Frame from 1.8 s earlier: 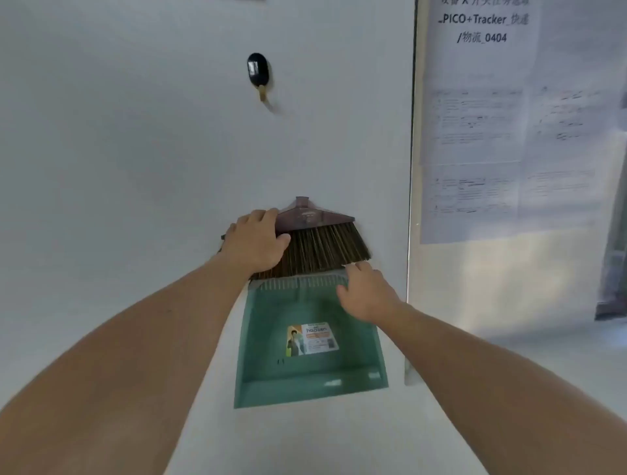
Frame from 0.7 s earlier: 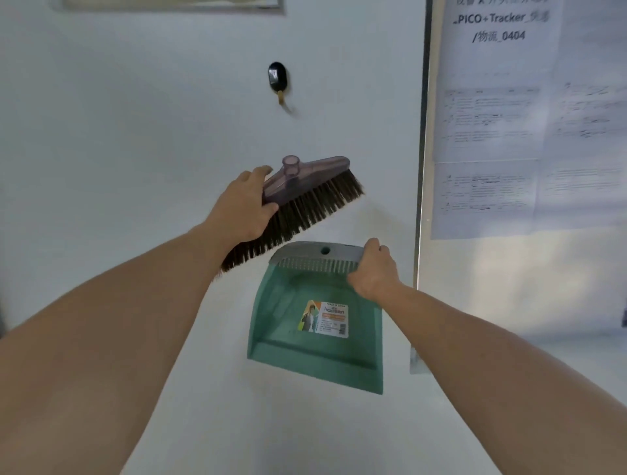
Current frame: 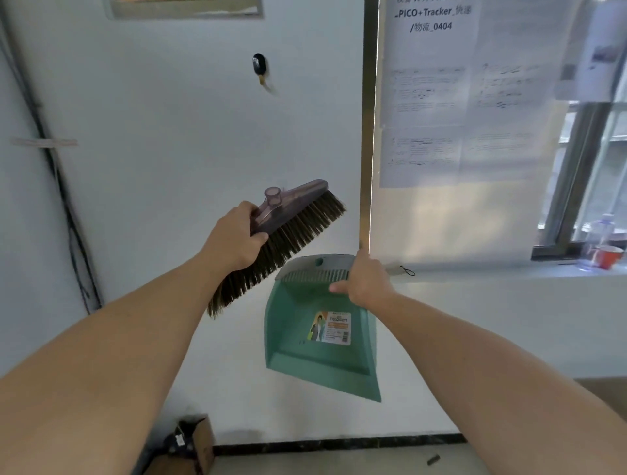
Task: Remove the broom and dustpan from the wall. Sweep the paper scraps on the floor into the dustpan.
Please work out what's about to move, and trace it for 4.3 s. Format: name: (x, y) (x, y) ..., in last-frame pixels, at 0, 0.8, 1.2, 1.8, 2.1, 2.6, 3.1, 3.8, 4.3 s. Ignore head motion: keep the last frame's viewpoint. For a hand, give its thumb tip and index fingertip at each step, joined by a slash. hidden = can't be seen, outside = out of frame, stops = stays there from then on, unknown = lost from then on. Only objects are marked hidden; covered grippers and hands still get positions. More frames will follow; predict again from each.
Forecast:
brown-bristled broom head: (276, 235) (303, 414) outside outside outside outside outside outside outside
green dustpan: (323, 325) outside outside outside outside outside outside outside outside
left hand: (266, 231)/(258, 212) (300, 418)/(281, 385) outside outside outside outside outside outside outside
right hand: (329, 287)/(352, 265) (404, 441)/(408, 439) outside outside outside outside outside outside outside

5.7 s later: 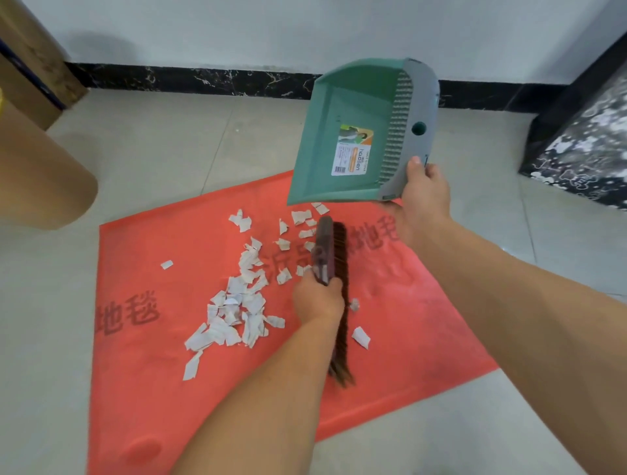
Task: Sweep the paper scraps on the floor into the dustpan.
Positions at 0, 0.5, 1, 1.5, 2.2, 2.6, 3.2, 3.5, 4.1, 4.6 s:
brown-bristled broom head: (333, 284) (338, 288) (301, 289) (305, 288) (324, 302) (307, 280) (289, 259) (313, 266) (128, 265) (182, 297)
green dustpan: (364, 137) (360, 139) (365, 138) (360, 135) (355, 125) (364, 102) (350, 114) (353, 118) (350, 187) (350, 261)
left hand: (333, 279)/(327, 280) (335, 273)/(329, 273) (294, 277)/(291, 279) (308, 294)/(301, 291) (324, 302)/(316, 301) (302, 272)/(299, 270) (281, 243)/(273, 247) (303, 248)/(291, 251) (132, 269)/(109, 268) (176, 291)/(165, 289)
right hand: (411, 163)/(400, 167) (404, 166)/(394, 171) (411, 169)/(399, 172) (408, 165)/(395, 168) (405, 156)/(390, 160) (412, 138)/(397, 141) (398, 145)/(384, 148) (405, 147)/(391, 150) (408, 205)/(397, 211) (407, 263)/(397, 268)

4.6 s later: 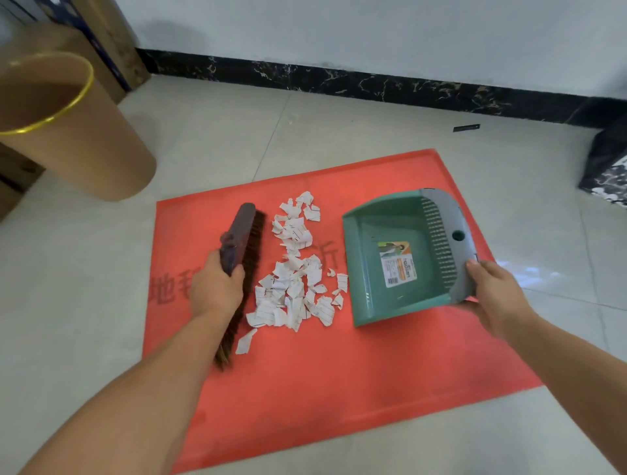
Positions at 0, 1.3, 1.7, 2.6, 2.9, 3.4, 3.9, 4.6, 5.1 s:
brown-bristled broom head: (240, 274) (273, 214) (262, 231) (238, 293) (294, 277) (290, 263) (272, 251) (297, 249) (302, 265)
green dustpan: (407, 257) (404, 267) (410, 269) (388, 279) (385, 277) (403, 279) stops
white paper scraps: (293, 279) (299, 276) (299, 280) (316, 303) (330, 305) (333, 297) (334, 295) (344, 297) (345, 297)
left hand: (237, 267)/(226, 265) (269, 223)/(273, 206) (260, 241)/(258, 222) (243, 304)/(231, 294) (293, 288)/(285, 279) (288, 272)/(284, 262) (275, 261)/(270, 248) (295, 259)/(292, 247) (301, 277)/(301, 265)
right hand: (468, 263)/(457, 268) (451, 266)/(457, 271) (453, 276)/(450, 275) (426, 285)/(426, 285) (425, 284)/(423, 283) (446, 286)/(445, 287) (436, 286)/(434, 285) stops

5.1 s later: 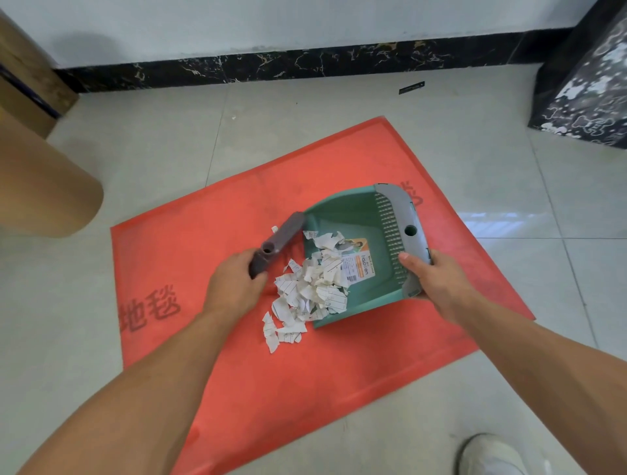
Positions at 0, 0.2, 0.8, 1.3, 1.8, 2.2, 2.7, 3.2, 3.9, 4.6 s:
brown-bristled broom head: (263, 262) (274, 262) (266, 261) (250, 312) (284, 289) (271, 313) (254, 295) (310, 307) (254, 313) (229, 234)
green dustpan: (364, 254) (365, 253) (363, 254) (365, 259) (369, 275) (363, 272) (369, 275) (373, 274) (403, 259) (357, 218)
white paper scraps: (310, 286) (314, 290) (313, 292) (316, 297) (356, 297) (356, 293) (356, 293) (368, 294) (392, 271) (351, 226)
left hand: (264, 275)/(262, 262) (273, 272)/(270, 255) (261, 272)/(259, 255) (259, 306)/(247, 302) (276, 276)/(267, 275) (272, 303)/(257, 297) (255, 289)/(242, 284) (306, 297)/(298, 290) (264, 305)/(249, 302) (226, 229)/(213, 222)
right hand: (400, 254)/(400, 255) (400, 254)/(400, 255) (397, 254)/(395, 255) (400, 259)/(401, 261) (407, 273)/(409, 275) (400, 273)/(400, 273) (408, 275)/(408, 276) (413, 276)/(413, 278) (444, 261)/(444, 263) (403, 233)/(400, 236)

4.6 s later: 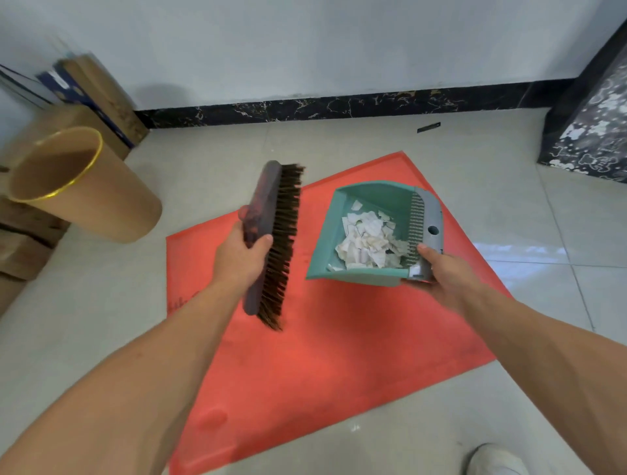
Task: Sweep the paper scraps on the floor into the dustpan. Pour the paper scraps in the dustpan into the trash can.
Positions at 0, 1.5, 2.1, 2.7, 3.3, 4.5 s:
brown-bristled broom head: (271, 240) outside outside outside outside outside
green dustpan: (375, 235) outside (14, 106) (53, 143) (45, 153) outside
white paper scraps: (369, 240) outside (23, 123) (55, 159) (50, 168) (50, 168)
right hand: (414, 249)/(411, 252) outside outside (14, 92)/(24, 104) (1, 99)/(16, 110) outside

